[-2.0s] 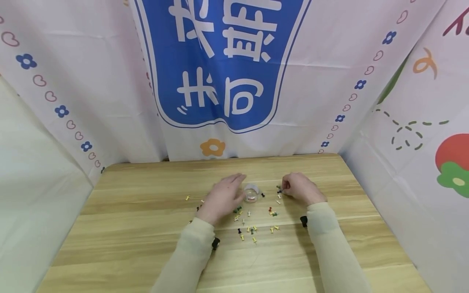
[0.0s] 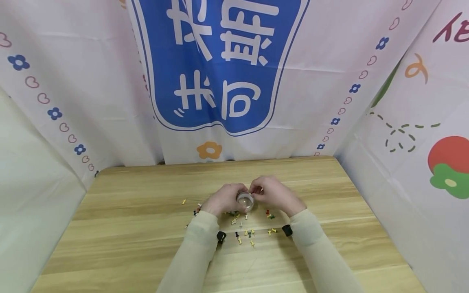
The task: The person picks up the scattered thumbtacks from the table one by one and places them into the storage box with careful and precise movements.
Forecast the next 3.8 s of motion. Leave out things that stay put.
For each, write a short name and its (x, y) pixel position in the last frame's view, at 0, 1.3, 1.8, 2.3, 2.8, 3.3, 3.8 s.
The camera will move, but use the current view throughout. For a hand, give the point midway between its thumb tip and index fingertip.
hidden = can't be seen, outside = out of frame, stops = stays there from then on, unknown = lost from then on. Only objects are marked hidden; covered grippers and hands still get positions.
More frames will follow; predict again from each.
right hand: (245, 195) (262, 185) (269, 185) (271, 188) (272, 191) (272, 190) (270, 186)

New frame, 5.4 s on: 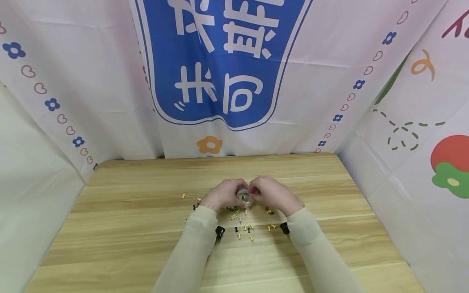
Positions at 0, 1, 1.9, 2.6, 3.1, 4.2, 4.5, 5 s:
right hand: (244, 194) (255, 192) (251, 192) (245, 192) (258, 182) (270, 186) stops

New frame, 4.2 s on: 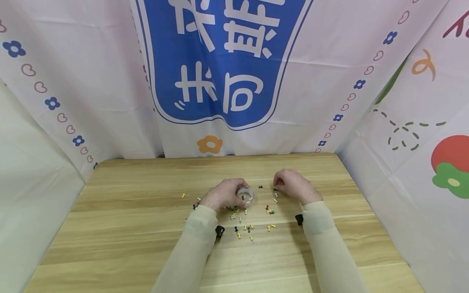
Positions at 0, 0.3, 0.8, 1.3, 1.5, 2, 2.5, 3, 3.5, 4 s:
black thumbtack: (276, 190) (276, 190) (275, 190) (275, 190) (272, 187) (264, 187) (256, 190) (249, 193) hidden hidden
right hand: (270, 186) (269, 188) (270, 190) (269, 189) (267, 188) (260, 187) (251, 191) (244, 194) (245, 193) (257, 186)

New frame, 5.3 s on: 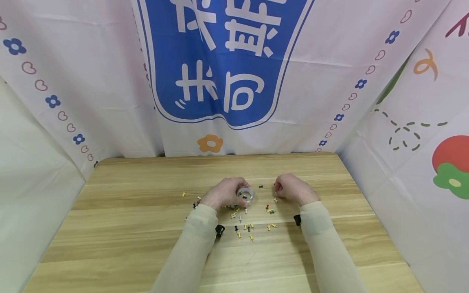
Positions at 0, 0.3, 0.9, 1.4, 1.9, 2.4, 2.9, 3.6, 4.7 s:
white thumbtack: (276, 193) (276, 193) (274, 192) (271, 190) (264, 188) (255, 189) hidden hidden hidden
right hand: (270, 194) (271, 193) (270, 192) (266, 190) (259, 187) (251, 189) (245, 192) (245, 192) (261, 190)

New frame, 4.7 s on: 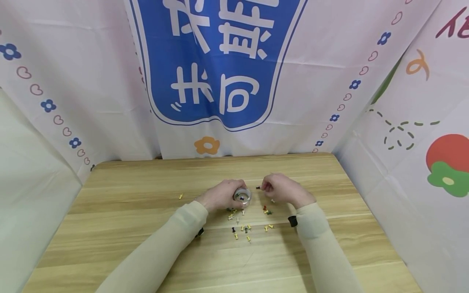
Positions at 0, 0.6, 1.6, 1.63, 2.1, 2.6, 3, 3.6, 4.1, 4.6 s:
white thumbtack: (273, 201) (270, 199) (264, 195) (264, 195) (257, 191) hidden hidden hidden hidden hidden
right hand: (258, 192) (265, 198) (261, 197) (261, 196) (255, 192) (242, 194) (241, 194) (258, 180) (264, 181) (265, 185)

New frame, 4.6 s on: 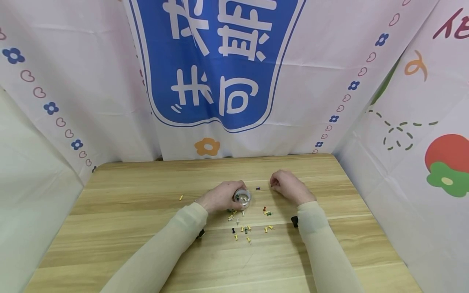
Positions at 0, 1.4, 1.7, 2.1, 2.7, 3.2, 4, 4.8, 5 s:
right hand: (264, 186) (260, 187) (257, 187) (251, 190) (241, 195) (246, 190) (251, 185) (251, 192) (252, 193)

